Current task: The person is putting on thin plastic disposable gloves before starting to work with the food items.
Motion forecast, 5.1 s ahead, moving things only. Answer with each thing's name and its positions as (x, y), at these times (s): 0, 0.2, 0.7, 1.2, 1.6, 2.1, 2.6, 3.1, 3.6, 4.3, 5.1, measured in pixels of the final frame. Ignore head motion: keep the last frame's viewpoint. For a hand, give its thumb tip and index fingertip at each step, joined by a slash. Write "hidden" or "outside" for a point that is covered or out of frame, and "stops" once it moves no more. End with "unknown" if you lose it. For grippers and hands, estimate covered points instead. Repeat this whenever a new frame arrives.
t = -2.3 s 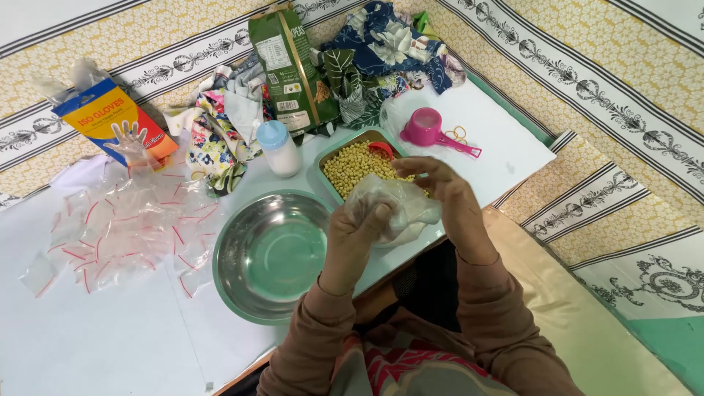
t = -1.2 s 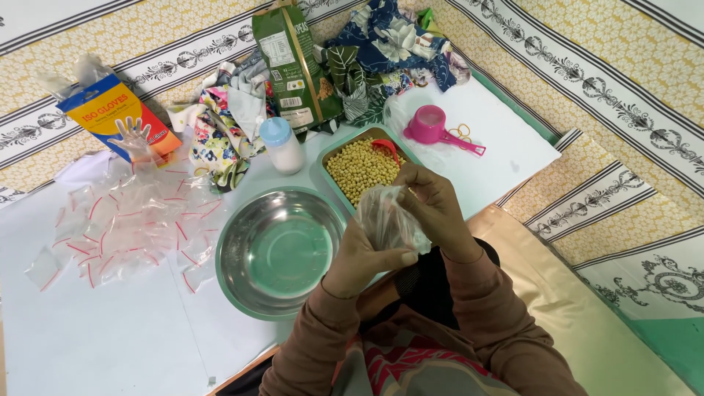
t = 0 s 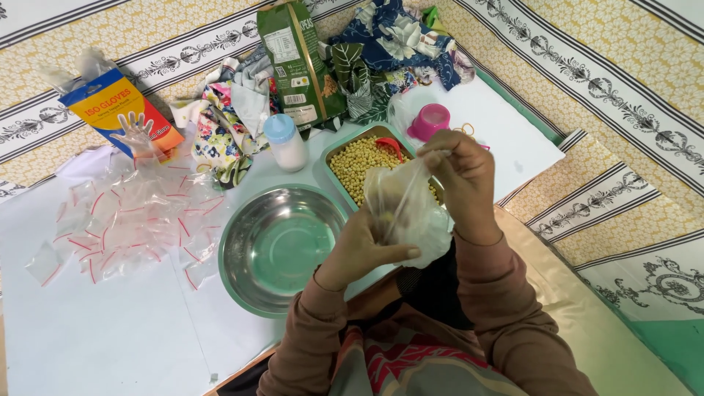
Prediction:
clear plastic disposable glove: (409, 211) (416, 210) (396, 206) (393, 217) (377, 202) (384, 221) (386, 212) (384, 219) (363, 216) (356, 199) (371, 222)
left hand: (413, 255)/(402, 198) (419, 244)/(418, 238) (411, 262)/(404, 224) (399, 266)/(403, 250) (394, 237)/(392, 217) (392, 241)/(396, 250) (387, 224)/(401, 210) (377, 243)/(377, 241) (346, 235)/(345, 180) (347, 225)/(325, 183) (380, 219)/(390, 199)
right hand: (427, 157)/(418, 154) (450, 116)/(452, 126) (409, 169)/(415, 168) (407, 163)/(412, 165) (409, 160)/(415, 159) (407, 162)/(409, 163) (417, 175)/(425, 174) (388, 192)/(378, 206) (401, 182)/(385, 161) (433, 176)/(444, 172) (404, 198)/(403, 192)

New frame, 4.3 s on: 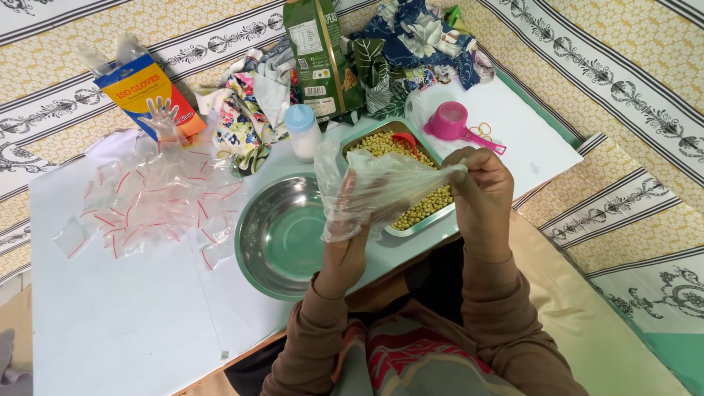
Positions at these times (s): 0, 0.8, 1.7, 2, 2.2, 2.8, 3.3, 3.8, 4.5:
clear plastic disposable glove: (372, 190) (386, 214) (398, 188) (401, 184) (394, 188) (365, 206) (362, 210) (376, 218) (371, 222)
left hand: (362, 215)/(342, 174) (394, 211)/(405, 191) (368, 234)/(387, 210) (362, 236)/(372, 209) (360, 233)/(350, 198) (387, 218)/(379, 202) (384, 218)/(369, 209) (389, 226)/(385, 223) (376, 222)/(384, 214)
right hand: (449, 171)/(461, 167) (419, 190)/(418, 185) (415, 164)/(423, 139) (431, 139)/(437, 140) (432, 146)/(447, 145) (399, 210)/(396, 186) (379, 210)/(383, 204) (396, 197)/(398, 194) (390, 206)/(383, 200)

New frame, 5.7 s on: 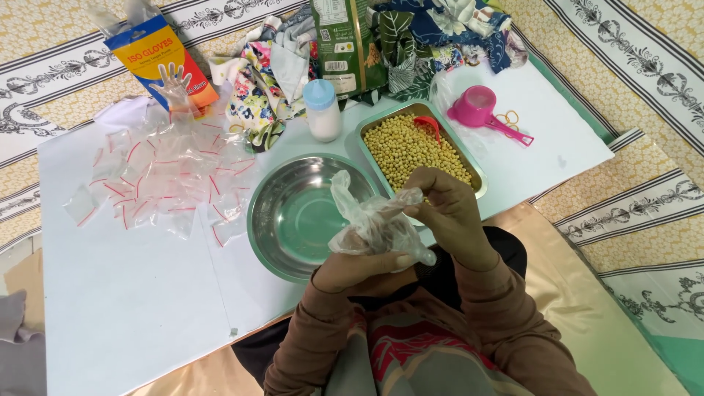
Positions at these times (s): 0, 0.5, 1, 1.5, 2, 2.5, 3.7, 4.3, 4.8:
clear plastic disposable glove: (378, 223) (354, 211) (365, 205) (369, 202) (369, 206) (357, 203) (366, 218) (370, 220) (372, 220)
left hand: (409, 248)/(417, 226) (405, 243)/(384, 179) (396, 222)/(380, 193) (401, 227)/(383, 188) (397, 231)/(387, 191) (359, 216)/(361, 181) (392, 229)/(380, 198) (393, 233)/(381, 201) (381, 228)/(386, 199)
right hand: (404, 205)/(407, 192) (393, 219)/(394, 213) (404, 203)/(417, 201) (403, 210)/(418, 203) (404, 205)/(413, 203) (397, 209)/(408, 205) (393, 209)/(397, 210) (396, 204)/(401, 207) (394, 203)/(399, 203)

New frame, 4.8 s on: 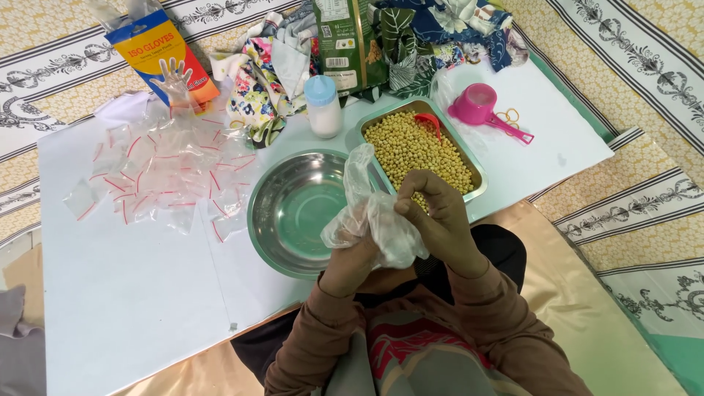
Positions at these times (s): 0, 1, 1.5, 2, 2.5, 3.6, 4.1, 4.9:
clear plastic disposable glove: (373, 218) (364, 203) (355, 203) (360, 202) (353, 203) (351, 208) (349, 202) (373, 215)
left hand: (382, 226)/(386, 197) (388, 220)/(364, 189) (392, 228)/(369, 181) (384, 216)/(367, 172) (368, 221)/(355, 181) (374, 216)/(354, 187) (371, 203)/(353, 179) (396, 242)/(387, 191)
right hand: (394, 201)/(399, 201) (419, 173)/(424, 172) (385, 193)/(388, 193) (397, 187)/(401, 200) (419, 195)/(400, 188) (389, 199)/(404, 198) (437, 166)/(411, 161) (391, 204)/(394, 200)

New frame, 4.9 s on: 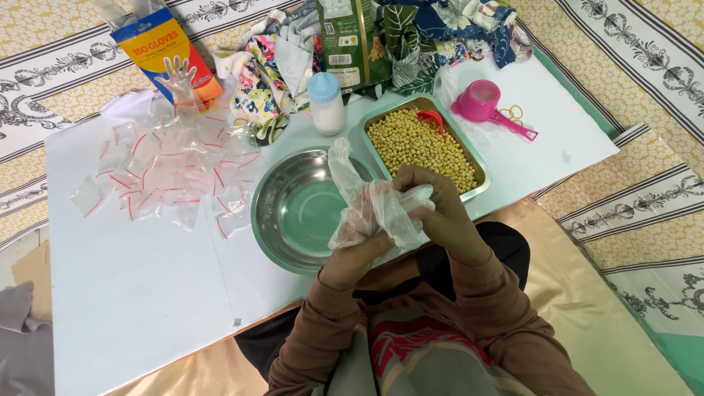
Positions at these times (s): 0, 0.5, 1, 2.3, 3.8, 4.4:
clear plastic disposable glove: (374, 209) (356, 198) (353, 190) (337, 189) (339, 181) (283, 121)
left hand: (397, 236)/(388, 185) (408, 209)/(386, 174) (406, 204)/(369, 167) (351, 193)/(318, 170) (345, 204)/(328, 159) (306, 137)/(275, 104)
right hand: (392, 197)/(395, 194) (401, 173)/(408, 170) (452, 193)/(426, 164) (396, 159)/(397, 175) (376, 144)/(377, 144) (328, 204)/(341, 98)

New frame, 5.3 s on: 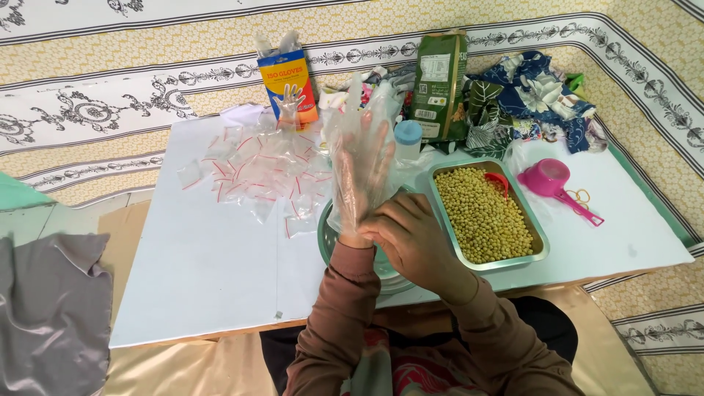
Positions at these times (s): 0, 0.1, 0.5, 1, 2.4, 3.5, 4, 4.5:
clear plastic disposable glove: (359, 160) (359, 160) (367, 172) (378, 175) (414, 162) (383, 178) (386, 184) (389, 197)
left hand: (346, 150)/(352, 124) (340, 155)/(347, 123) (320, 167)/(344, 122) (334, 181)/(355, 141) (425, 218)/(428, 198) (398, 239)/(341, 164) (392, 243)/(350, 170) (401, 260)/(366, 177)
right hand: (363, 229)/(360, 228) (360, 231)/(357, 229) (448, 154)/(441, 128) (433, 122)/(423, 133) (472, 141)/(480, 124) (461, 150)/(469, 141) (445, 162)/(438, 169) (449, 164)/(431, 170)

